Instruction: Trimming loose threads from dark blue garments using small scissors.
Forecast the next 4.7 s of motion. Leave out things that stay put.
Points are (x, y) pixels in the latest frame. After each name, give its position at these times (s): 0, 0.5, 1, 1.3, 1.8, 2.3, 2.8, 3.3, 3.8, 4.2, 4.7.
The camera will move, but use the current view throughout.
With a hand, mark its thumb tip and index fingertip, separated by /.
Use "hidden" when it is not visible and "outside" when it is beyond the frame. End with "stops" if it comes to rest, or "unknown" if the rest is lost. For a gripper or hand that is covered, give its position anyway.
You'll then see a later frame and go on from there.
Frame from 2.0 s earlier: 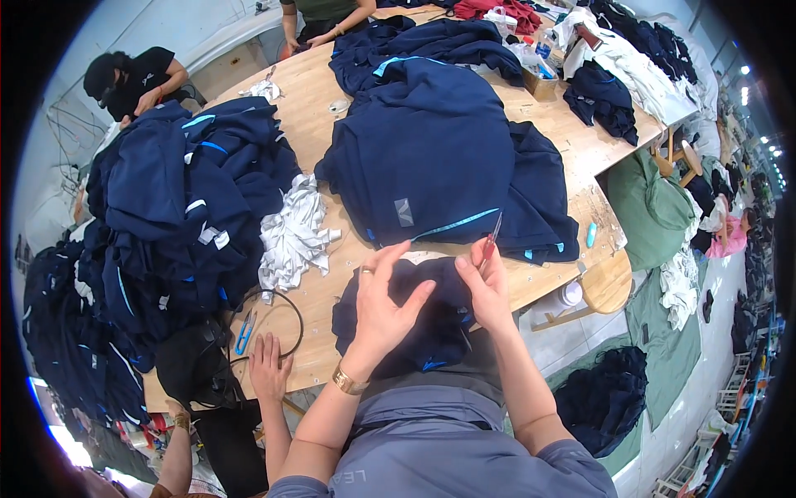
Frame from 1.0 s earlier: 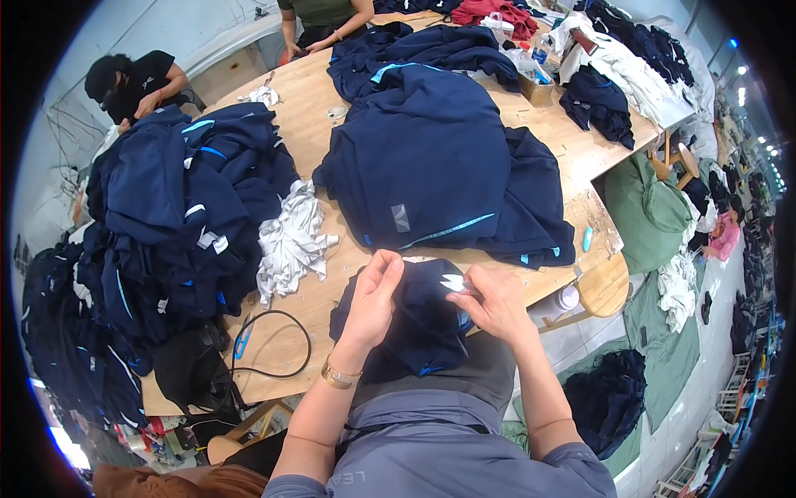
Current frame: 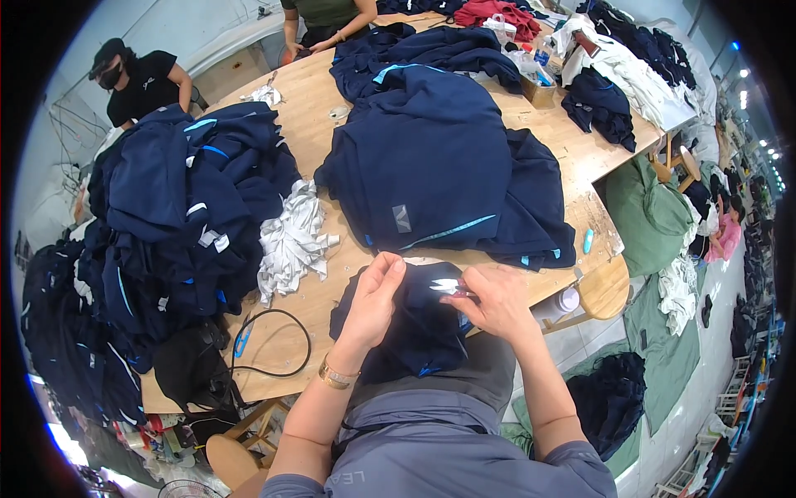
small red-handled thread snips: (454, 288) (450, 289) (458, 282) (453, 284) (447, 286) (473, 259) (448, 285) (455, 283) (451, 284) (461, 280) (451, 284)
right hand: (444, 302)/(471, 289) (441, 302)/(467, 290) (447, 294)/(472, 285) (444, 297)/(470, 287) (443, 297)/(468, 284) (455, 278)/(478, 275) (440, 297)/(464, 287) (445, 295)/(470, 286) (442, 298)/(467, 283) (450, 294)/(476, 284) (443, 298)/(468, 287)

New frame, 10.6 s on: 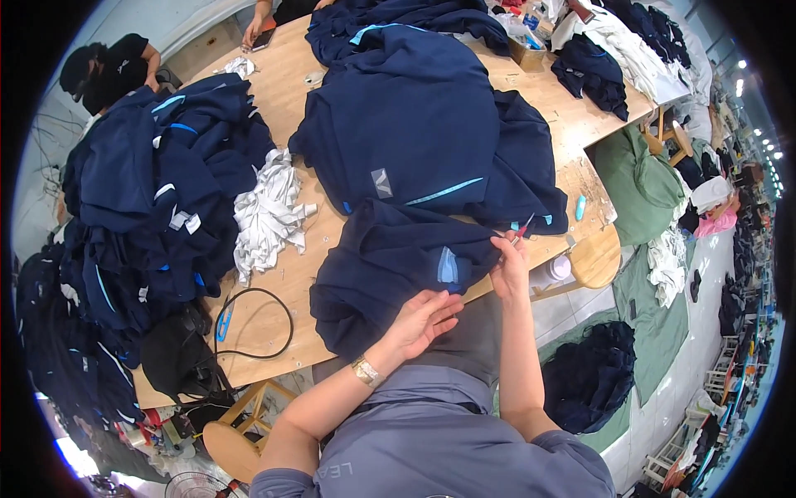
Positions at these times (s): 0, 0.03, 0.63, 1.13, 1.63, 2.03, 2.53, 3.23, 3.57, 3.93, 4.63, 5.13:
small red-handled thread snips: (521, 232) (522, 233) (529, 240) (527, 237) (532, 250) (530, 256) (492, 263) (464, 227) (523, 205) (499, 227) (442, 216) (459, 221)
navy garment with bright blue trim: (396, 268) (395, 269) (398, 266) (407, 276) (408, 279) (405, 277) (396, 278) (397, 279) (381, 270) (388, 263) stops
left hand: (442, 292)/(444, 294) (441, 293)/(443, 294) (419, 276)/(410, 277) (393, 227)/(381, 222) (379, 278)/(384, 275) (375, 289)/(380, 287) (303, 264)/(297, 251) (339, 281)/(330, 267) (292, 261)/(273, 236) (382, 259)/(371, 232) (374, 265)/(374, 256) (341, 236)/(323, 230)
right hand: (491, 238)/(506, 233) (493, 239)/(508, 234) (503, 248)/(518, 244) (502, 246)/(516, 242) (517, 251)/(527, 249) (519, 263)/(526, 260) (461, 272)/(479, 273) (450, 242)/(464, 228) (498, 215)/(513, 209) (489, 237)/(498, 227) (414, 229)/(430, 222) (453, 237)/(464, 226)

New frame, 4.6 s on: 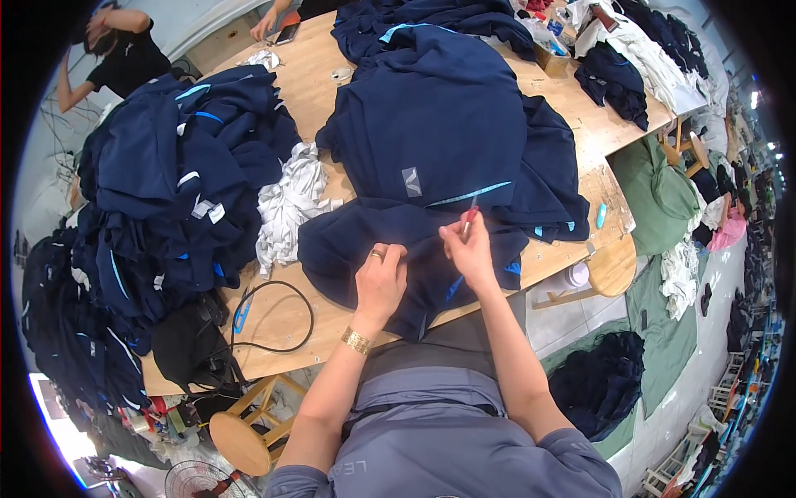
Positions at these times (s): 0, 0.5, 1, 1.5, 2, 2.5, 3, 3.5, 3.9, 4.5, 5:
small red-handled thread snips: (470, 217) (485, 222) (423, 247) (605, 252) (517, 245) (604, 216) (545, 219) (586, 231) (559, 265) (552, 235) (554, 266)
navy garment with bright blue trim: (413, 261) (413, 261) (411, 265) (417, 270) (411, 268) (416, 237) (425, 294) (401, 227) (423, 261) (417, 258) (434, 258)
left hand: (400, 262)/(402, 253) (370, 231)/(351, 224) (333, 219)/(342, 238) (309, 242)/(293, 242) (357, 269)/(343, 288) (262, 207)/(278, 200) (311, 261)/(317, 288) (279, 275)/(283, 256) (306, 305)/(307, 301) (339, 277)/(324, 267) (404, 261)/(417, 264)
right hand: (442, 228)/(457, 222) (478, 238)/(490, 227) (408, 276)/(431, 254) (582, 242)/(586, 247) (504, 247)/(519, 248) (586, 198)/(597, 210) (519, 227)/(538, 225) (547, 235)/(557, 229) (532, 269)/(540, 269) (521, 231)/(530, 241) (537, 259)/(540, 263)

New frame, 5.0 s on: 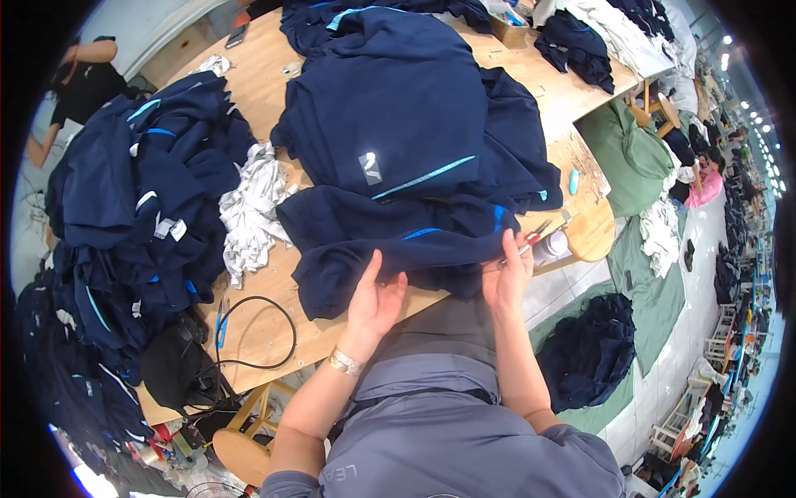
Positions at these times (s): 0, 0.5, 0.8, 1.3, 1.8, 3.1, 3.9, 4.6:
small red-handled thread snips: (530, 239) (448, 247) (413, 268) (409, 270) (471, 234) (425, 265) (445, 242) (513, 223)
navy garment with bright blue trim: (404, 245) (394, 239) (390, 240) (391, 239) (388, 250) (393, 240) (395, 237) (409, 246)
left hand: (374, 252)/(388, 254) (357, 250)/(372, 261) (366, 260)/(388, 267) (371, 266)/(393, 271) (297, 268)/(296, 280) (385, 261)/(357, 233) (423, 287)/(384, 238) (368, 250)/(391, 264)
right hand: (511, 233)/(515, 238) (438, 255)/(453, 259) (406, 281)/(430, 277) (402, 281)/(427, 277) (448, 243)/(468, 248) (418, 276)/(437, 279) (421, 261)/(438, 258) (477, 235)/(493, 243)

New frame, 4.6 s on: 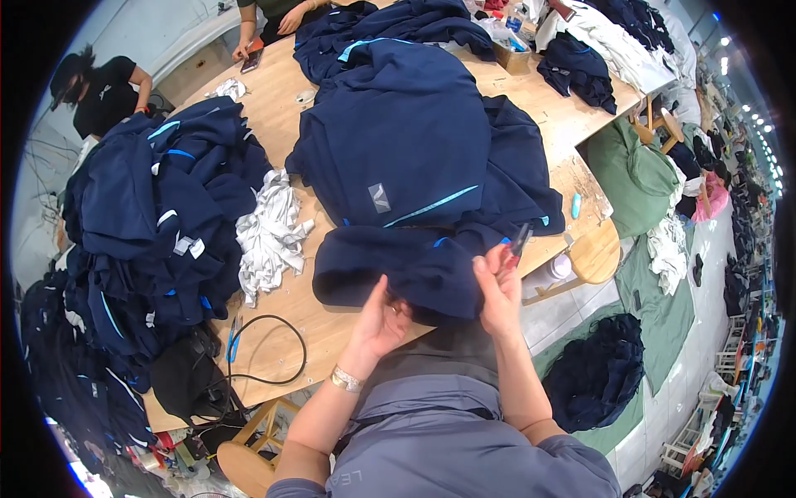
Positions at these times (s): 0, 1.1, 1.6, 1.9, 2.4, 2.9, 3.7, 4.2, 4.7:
small red-handled thread snips: (514, 249) (494, 281) (504, 260) (509, 236) (513, 237) (485, 242) (442, 275) (443, 273) (443, 284)
navy garment with bright blue trim: (417, 270) (417, 271) (415, 276) (425, 281) (444, 281) (437, 278) (433, 282) stops
left hand: (378, 274)/(399, 288) (372, 263)/(418, 252) (367, 260)/(367, 285) (371, 252)/(364, 283) (443, 282)/(442, 253) (434, 284)/(419, 246) (414, 286)/(428, 250) stops
right hand: (480, 261)/(494, 268) (445, 290)/(477, 280) (483, 271)/(493, 252) (480, 261)/(500, 255) (475, 266)/(497, 256) (451, 254)/(474, 250) (436, 287)/(461, 281) (437, 288)/(459, 281) (437, 295)/(460, 284)

